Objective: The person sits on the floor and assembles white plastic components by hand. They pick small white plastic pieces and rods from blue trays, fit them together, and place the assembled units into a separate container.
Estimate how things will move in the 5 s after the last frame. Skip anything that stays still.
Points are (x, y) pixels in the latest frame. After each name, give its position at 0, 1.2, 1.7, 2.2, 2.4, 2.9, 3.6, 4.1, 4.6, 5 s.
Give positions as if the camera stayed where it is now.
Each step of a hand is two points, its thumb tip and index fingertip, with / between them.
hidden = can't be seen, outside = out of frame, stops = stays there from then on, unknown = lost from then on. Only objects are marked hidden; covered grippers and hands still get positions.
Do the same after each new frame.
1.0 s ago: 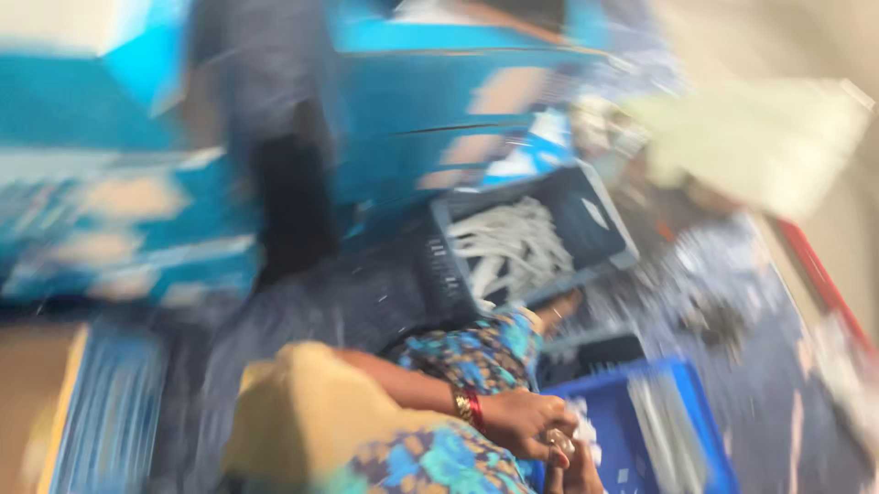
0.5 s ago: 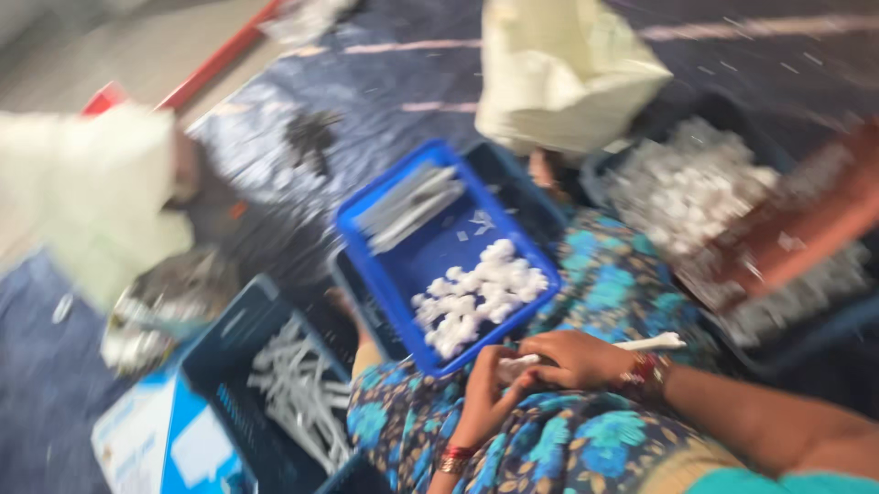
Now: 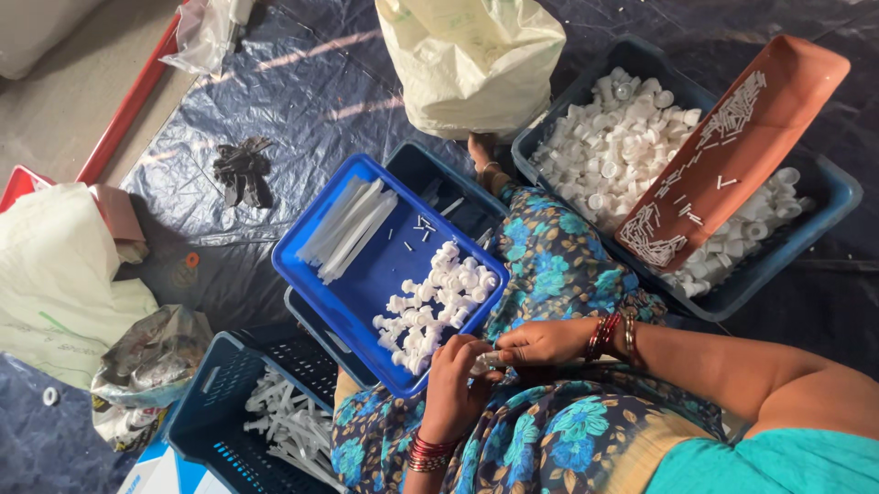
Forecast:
white plastic tube with valve head: (500, 360) (769, 331) (748, 324) (747, 324) (747, 324) (738, 326) (748, 323) (767, 324) (658, 295) (499, 378)
left hand: (502, 372)/(490, 348) (541, 375)/(528, 332) (542, 386)/(528, 344) (542, 390)/(528, 347) (540, 393)/(526, 351) (541, 391)/(527, 349) (542, 392)/(527, 349) (540, 395)/(525, 353) (528, 385)/(507, 344) (487, 401)/(447, 368)
right hand: (503, 359)/(510, 369) (761, 347)/(778, 346) (751, 343)/(762, 337) (751, 345)/(762, 338) (755, 342)/(766, 336) (745, 346)/(757, 340) (754, 342)/(763, 336) (756, 339)/(767, 331) (658, 315)/(664, 304) (512, 389)/(499, 365)

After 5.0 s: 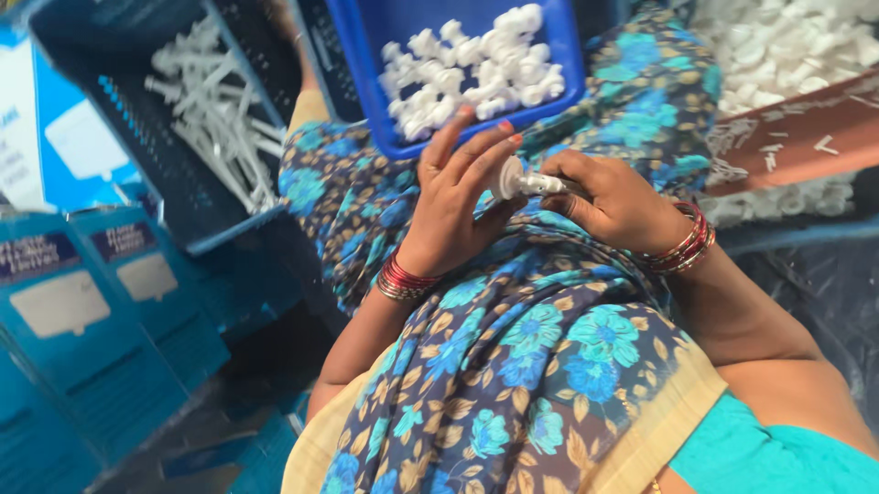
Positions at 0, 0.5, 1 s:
white plastic tube with valve head: (552, 185) (413, 102) (179, 203)
left hand: (519, 201)/(512, 140) (379, 156)/(353, 146) (127, 203)/(41, 250)
right hand: (545, 204)/(543, 174) (578, 100)/(597, 72) (568, 75)/(584, 55)

